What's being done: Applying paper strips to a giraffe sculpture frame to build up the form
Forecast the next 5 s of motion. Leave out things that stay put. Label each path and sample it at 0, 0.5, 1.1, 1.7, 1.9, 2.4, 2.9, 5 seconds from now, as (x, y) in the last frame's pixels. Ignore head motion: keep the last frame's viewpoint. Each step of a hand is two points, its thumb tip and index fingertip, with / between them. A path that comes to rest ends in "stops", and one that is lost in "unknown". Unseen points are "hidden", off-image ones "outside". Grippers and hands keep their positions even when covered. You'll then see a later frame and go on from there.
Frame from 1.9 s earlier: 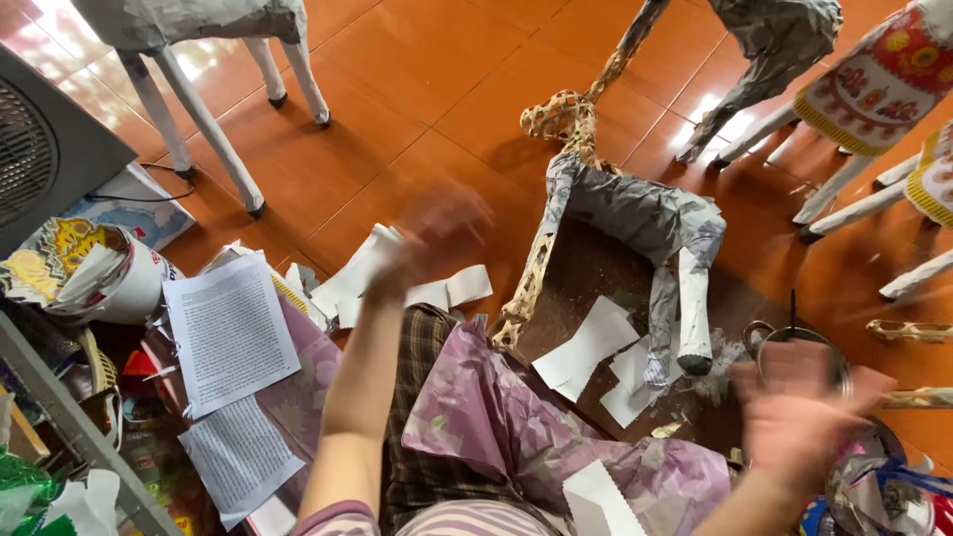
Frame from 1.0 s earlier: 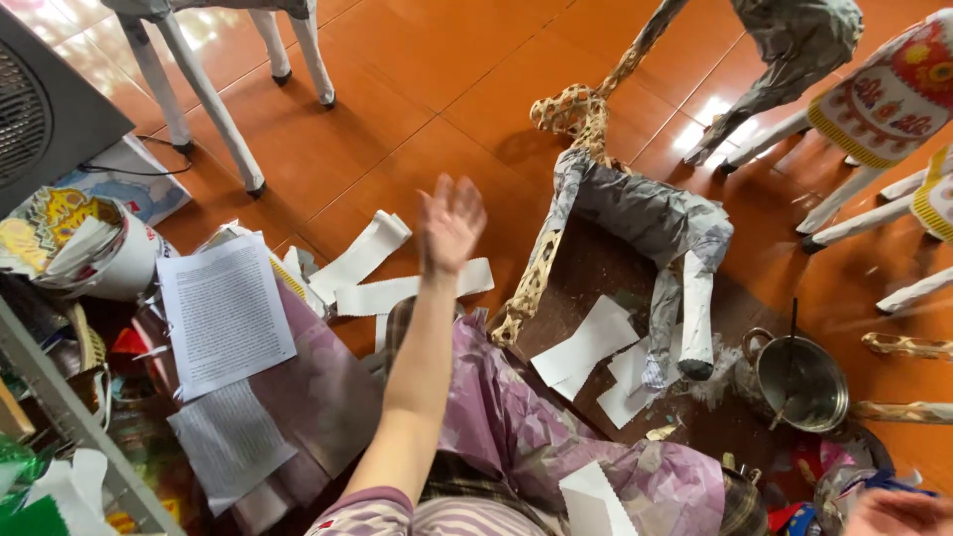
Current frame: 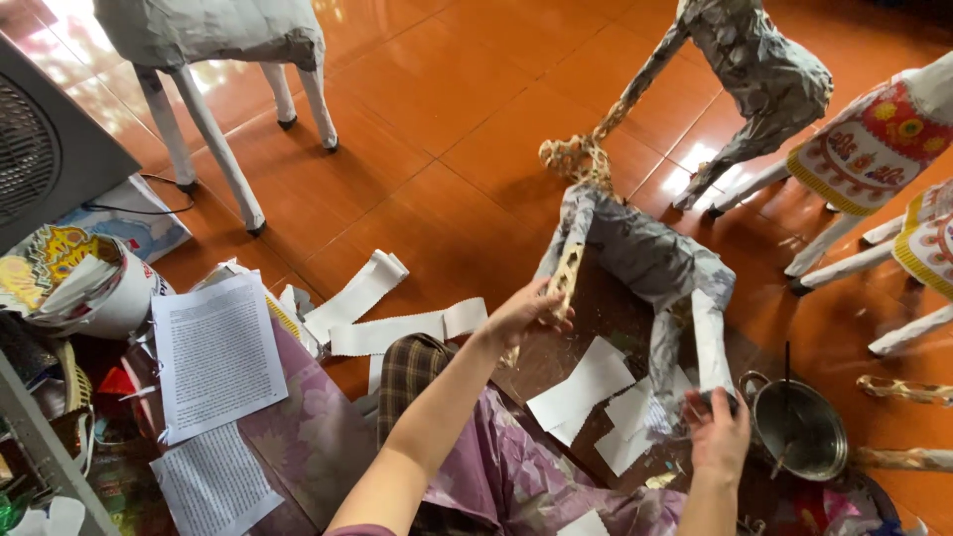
paper-covered woven giraffe frame: (634, 249) (653, 268) (640, 258) stops
left hand: (562, 291)/(567, 278) (551, 325)/(557, 315) (500, 324)/(507, 325) (504, 326)/(508, 326) (501, 325)/(505, 325) (497, 335)/(497, 331) (480, 331)/(478, 332) (478, 330)/(482, 328)
right hand: (720, 392)/(723, 384) (743, 448)/(757, 439) (781, 506)/(772, 496) (796, 512)/(786, 499) outside/(840, 533) outside outside unknown

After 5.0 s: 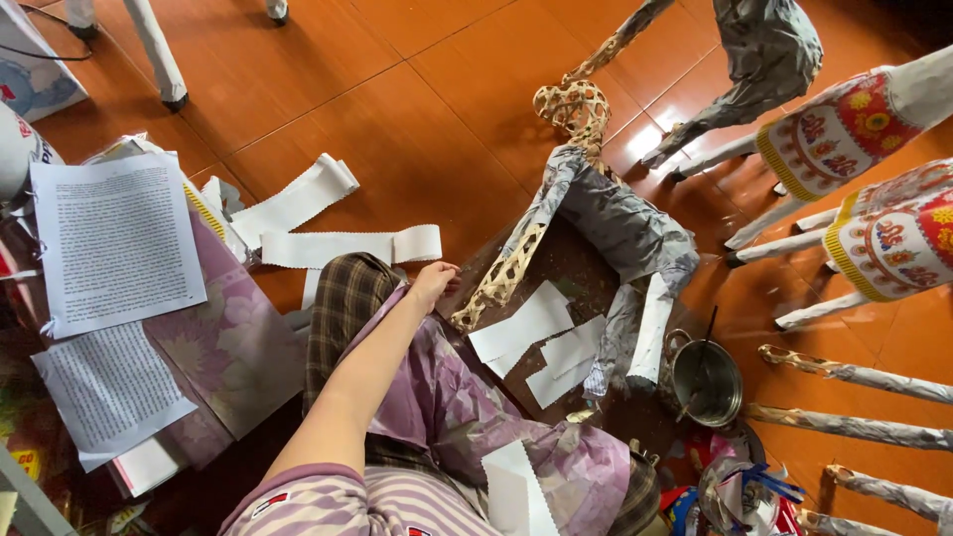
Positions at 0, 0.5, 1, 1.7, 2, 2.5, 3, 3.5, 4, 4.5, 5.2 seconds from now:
dark paper sheet: hidden hidden hidden (588, 409) (594, 405) (596, 416) (597, 413) (600, 409) (598, 411) (546, 383) (515, 348)
left hand: (456, 269)/(460, 266) (460, 266)/(465, 264) (466, 262)/(471, 259) (462, 262)/(470, 260) (462, 262)/(469, 260) (459, 258)/(467, 258) (464, 257)/(471, 256) (538, 78)/(538, 76) (776, 256)/(842, 286) (539, 384)/(538, 357) (501, 311)/(516, 323)

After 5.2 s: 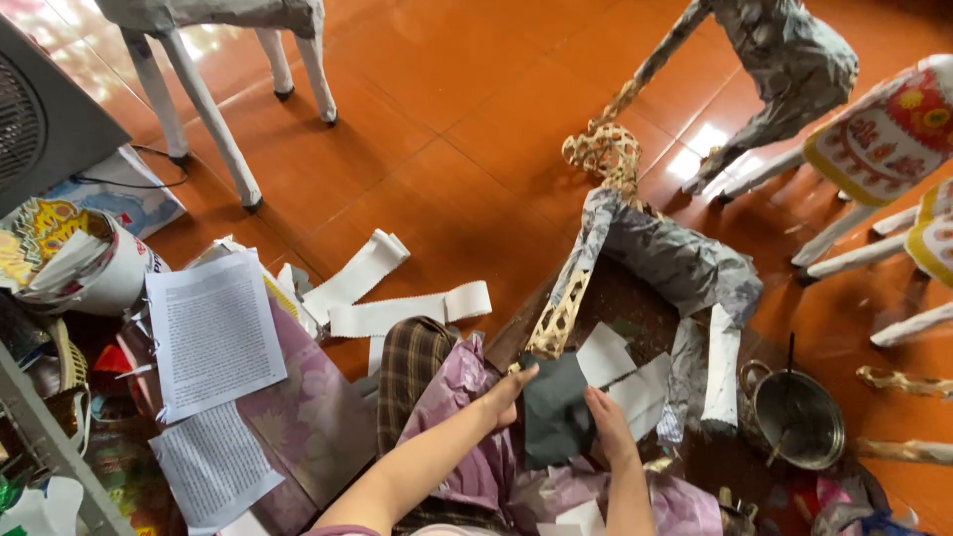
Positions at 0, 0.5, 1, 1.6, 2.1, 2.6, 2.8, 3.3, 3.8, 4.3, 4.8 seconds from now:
dark paper sheet: (555, 408) (544, 396) (551, 382) stops
left hand: (539, 368)/(558, 380) (520, 353)/(538, 364) (520, 353)/(524, 349) (523, 370)/(532, 366) (527, 364)/(521, 352) (524, 370)/(530, 364) (524, 368)/(528, 365) (525, 369)/(509, 362) (519, 380)/(523, 364) (520, 379)/(523, 364) (522, 364)/(529, 365)

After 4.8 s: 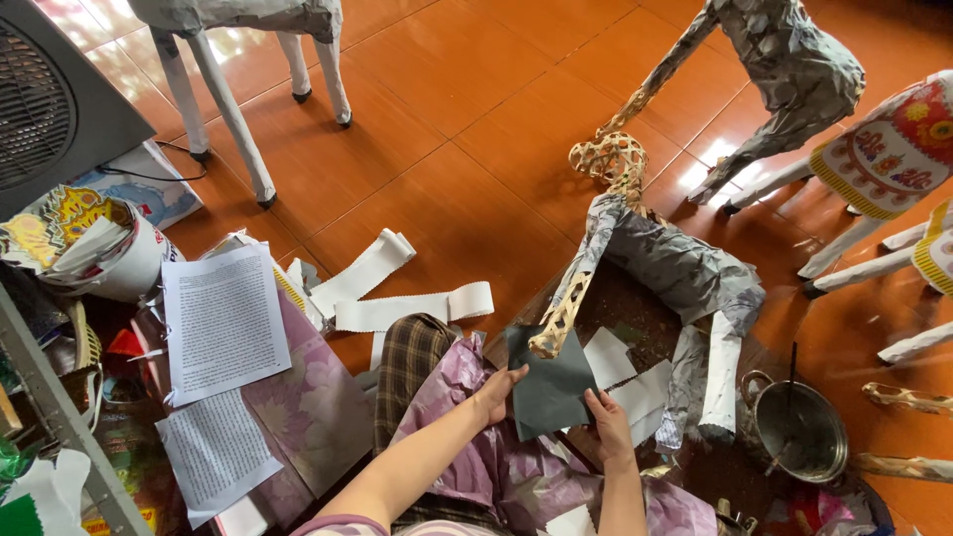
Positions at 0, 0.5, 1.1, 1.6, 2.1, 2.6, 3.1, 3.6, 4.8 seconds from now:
paper-covered woven giraffe frame: (670, 262) (670, 262) (670, 262) (667, 272) (664, 274) (660, 282) (657, 285) (655, 275) (666, 277)
dark paper sheet: (549, 383) (555, 372) (531, 354) (550, 355) (547, 356) (549, 377) (547, 384) (556, 381) (548, 373)
left hand: (527, 367)/(535, 369) (528, 352)/(536, 363) (522, 332)/(523, 342) (550, 357)/(525, 335) (548, 350)/(527, 336) (550, 342)/(529, 334) (569, 361)/(549, 335) (561, 356)/(547, 334) (567, 328)/(572, 340)
right hand: (588, 392)/(581, 385) (600, 387)/(596, 384) (547, 396)/(544, 379) (568, 342)/(563, 347) (564, 339)/(563, 348) (558, 348)/(563, 351) (559, 347)/(560, 358) (547, 421)/(540, 412) (567, 326)/(583, 325)

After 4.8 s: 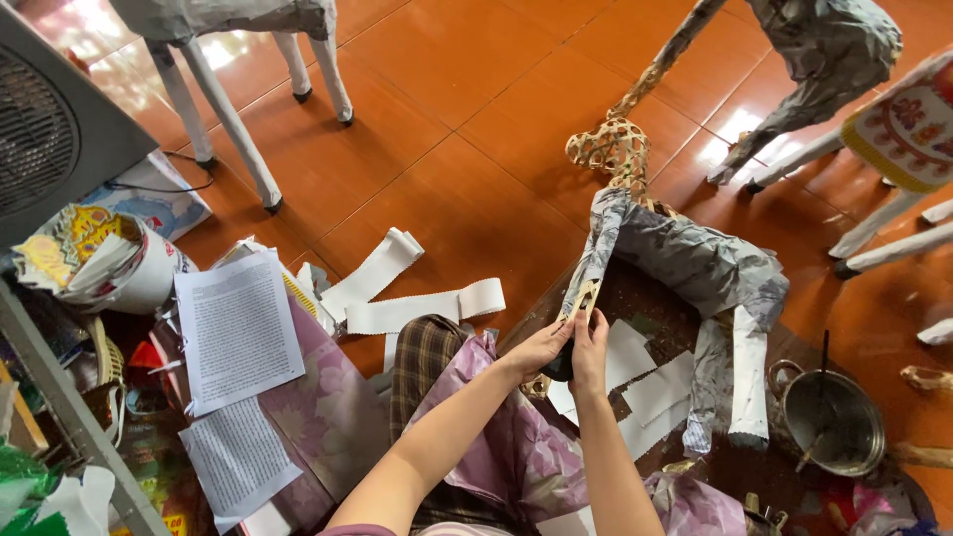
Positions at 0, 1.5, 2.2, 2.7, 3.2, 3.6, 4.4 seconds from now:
left hand: (579, 315)/(585, 326) (566, 323)/(559, 326) (569, 326)/(574, 346) (561, 318)/(570, 344) (541, 295)/(527, 270) (481, 260)/(462, 248) (492, 292)/(491, 263)
right hand: (578, 312)/(596, 309) (578, 312)/(586, 312) (579, 299)/(598, 283) (603, 335)/(625, 309) (697, 447)/(695, 428) (772, 491)/(781, 485) (784, 469)/(780, 457)

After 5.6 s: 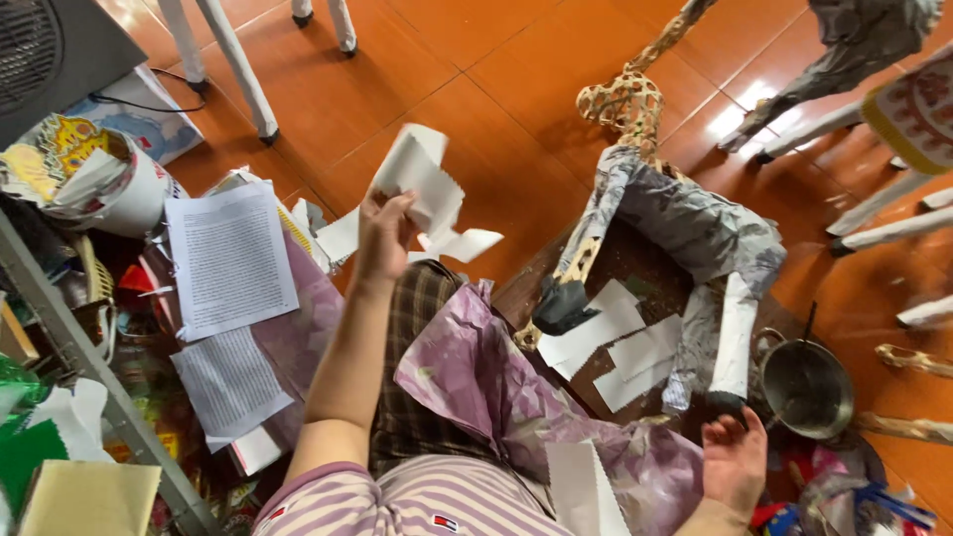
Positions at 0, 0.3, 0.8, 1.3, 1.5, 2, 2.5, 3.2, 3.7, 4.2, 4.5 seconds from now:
paper-covered woven giraffe frame: (685, 217) (685, 217) (685, 217) (685, 217) (685, 217) (685, 217) (685, 217) (685, 217) (685, 217) (704, 235) (703, 228)
dark paper sheet: (563, 305) (563, 305) (563, 305) (563, 305) (563, 305) (563, 305) (563, 305) (563, 305) (563, 305) (578, 314) (578, 322)
long white paper strip: (420, 191) (454, 284) (418, 366) (589, 515) (590, 493) (577, 500) (619, 525) (594, 491) stops
short white paper strip: hidden hidden hidden hidden hidden (650, 478) (880, 454) (754, 458) (772, 456) (645, 415) (637, 411)
left hand: (411, 197)/(405, 178) (436, 294)/(466, 244) (289, 301)/(267, 261) (563, 481)/(565, 477) (576, 477)/(560, 472) (555, 455)/(549, 457) (514, 449)/(506, 439) (519, 397)/(520, 402) (559, 355)/(549, 371) (566, 317)/(576, 323) (568, 309)/(574, 313)
right hand: (754, 433)/(748, 410) (592, 393)/(602, 337) (615, 454)/(606, 447) (606, 454)/(599, 433) (620, 525)/(640, 489) (660, 503)/(665, 493) (910, 455)/(915, 456) (758, 397)/(754, 399) (796, 426)/(795, 404) (651, 401)/(653, 375) (647, 397)/(646, 377)

